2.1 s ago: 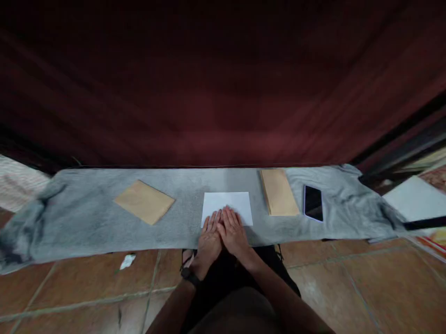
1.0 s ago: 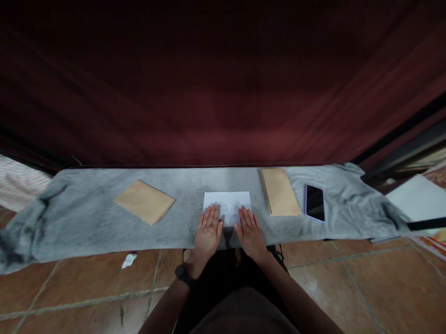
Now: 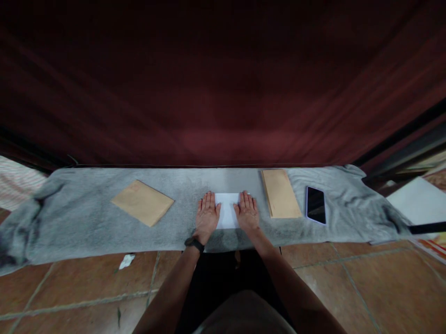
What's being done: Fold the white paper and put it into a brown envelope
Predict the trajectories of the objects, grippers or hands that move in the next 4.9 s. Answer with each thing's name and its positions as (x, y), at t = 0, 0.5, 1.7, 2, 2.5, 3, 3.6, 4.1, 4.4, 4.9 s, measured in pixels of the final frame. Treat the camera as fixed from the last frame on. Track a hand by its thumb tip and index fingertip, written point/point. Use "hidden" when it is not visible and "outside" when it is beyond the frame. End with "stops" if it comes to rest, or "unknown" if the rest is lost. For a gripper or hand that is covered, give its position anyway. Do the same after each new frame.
white sheet of paper: (227, 210) (227, 210) (227, 210) (227, 210) (227, 210) (227, 210) (227, 210) (228, 210) (231, 204) (235, 203)
left hand: (218, 206)/(213, 195) (213, 208)/(204, 197) (223, 228)/(221, 214) (219, 230)/(223, 215) (224, 226)/(219, 212) (232, 207)/(228, 196) (209, 215)/(203, 203) (208, 216)/(203, 205) (204, 217)/(201, 206) (203, 217)/(203, 207)
right hand: (236, 205)/(242, 194) (241, 207)/(249, 195) (241, 208)/(247, 196) (223, 227)/(223, 213) (236, 225)/(240, 210) (236, 224)/(240, 210) (244, 218)/(249, 205) (249, 209)/(249, 208) (252, 201)/(249, 203) (240, 224)/(232, 219)

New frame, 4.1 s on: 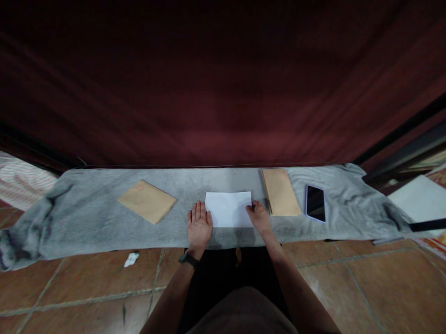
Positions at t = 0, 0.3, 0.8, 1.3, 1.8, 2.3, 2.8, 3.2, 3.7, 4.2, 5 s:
white sheet of paper: (229, 209) (231, 202) (235, 201) (235, 211) (235, 211) (235, 211) (235, 211) (235, 211) (235, 211) (233, 215) (234, 207)
left hand: (209, 214)/(204, 203) (205, 214)/(202, 204) (204, 214)/(204, 205) (218, 212)/(220, 202) (252, 210)/(251, 198) (233, 209)/(231, 197) (230, 230)/(231, 215) (231, 239)/(234, 223) (228, 238)/(234, 226) (220, 239)/(226, 235) (220, 209)/(220, 211)
right hand: (249, 207)/(249, 206) (251, 199)/(249, 202) (240, 220)/(232, 216) (243, 238)/(233, 228) (241, 239)/(233, 229) (241, 238)/(233, 229) (242, 239)/(233, 230) (242, 239)/(233, 230) (250, 239)/(241, 228) (252, 239)/(245, 234) (249, 211)/(251, 214)

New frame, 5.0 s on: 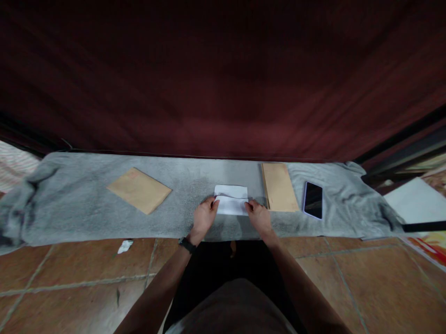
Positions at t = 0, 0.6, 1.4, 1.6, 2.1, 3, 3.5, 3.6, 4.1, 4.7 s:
left hand: (217, 202)/(216, 203) (219, 192)/(215, 192) (220, 191)/(215, 191) (220, 191)/(215, 191) (218, 191)/(216, 189) (228, 203)/(223, 190) (224, 205)/(224, 191) (226, 204)/(224, 191) (229, 203)/(225, 190) (245, 204)/(244, 191)
right hand: (247, 205)/(248, 208) (246, 193)/(249, 199) (227, 206)/(228, 194) (228, 206)/(230, 195) (239, 205)/(243, 193) (243, 206)/(248, 195) (228, 206)/(230, 195) (229, 207)/(231, 195) (239, 208)/(243, 195) (242, 210)/(242, 195)

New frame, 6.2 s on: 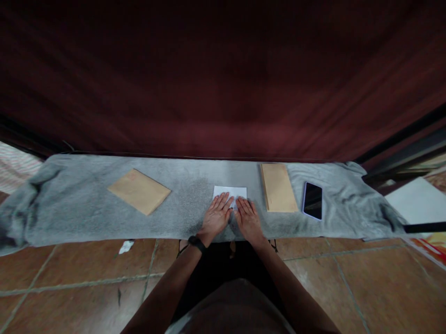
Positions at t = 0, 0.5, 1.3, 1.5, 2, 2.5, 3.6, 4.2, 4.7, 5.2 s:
left hand: (230, 211)/(233, 198) (235, 220)/(238, 208) (234, 219)/(238, 206) (234, 220)/(236, 205) (229, 220)/(225, 203) (243, 225)/(245, 211) (243, 203)/(243, 192) (224, 203)/(221, 190) (216, 210)/(222, 194) (219, 212)/(227, 198)
right hand: (236, 213)/(235, 201) (238, 204)/(238, 192) (237, 214)/(238, 199) (238, 215)/(238, 201) (242, 222)/(242, 207) (247, 220)/(244, 207) (246, 221)/(243, 210) (246, 221)/(243, 210) (242, 219)/(239, 207) (233, 217)/(237, 202)

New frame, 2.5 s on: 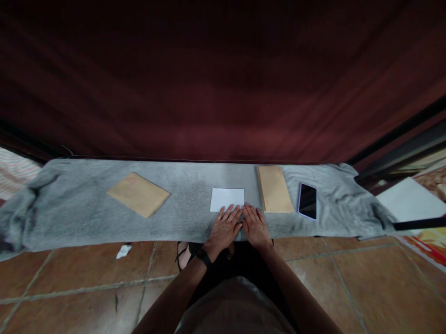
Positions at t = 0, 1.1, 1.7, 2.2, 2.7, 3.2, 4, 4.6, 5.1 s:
left hand: (241, 226)/(243, 212) (240, 205)/(241, 194) (222, 205)/(219, 192) (215, 211)/(220, 196) (217, 214)/(225, 200) (213, 213)/(220, 200) (215, 206)/(209, 194) (219, 195)/(219, 190) (216, 209)/(204, 194)
right hand: (245, 221)/(242, 208) (244, 222)/(241, 211) (244, 222)/(241, 211) (239, 220)/(237, 208) (231, 218)/(235, 203) (236, 217)/(241, 202) (234, 216)/(237, 202) (230, 208)/(227, 197) (235, 208)/(236, 206)

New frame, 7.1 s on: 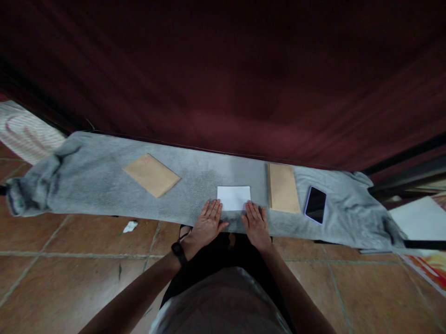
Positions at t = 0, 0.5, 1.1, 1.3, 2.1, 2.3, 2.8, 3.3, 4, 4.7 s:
left hand: (226, 223)/(225, 205) (231, 206)/(235, 194) (225, 204)/(222, 190) (227, 204)/(224, 191) (234, 205)/(238, 194) (234, 210)/(239, 199) (232, 217)/(240, 208) (223, 211)/(234, 206) (228, 212)/(227, 199) (223, 201)/(221, 187)
right hand: (244, 217)/(245, 204) (231, 201)/(230, 189) (239, 201)/(245, 189) (241, 201)/(246, 189) (241, 202)/(246, 190) (243, 201)/(246, 190) (244, 200)/(245, 189) (239, 195)/(236, 186) (231, 203)/(231, 191) (239, 205)/(248, 192)

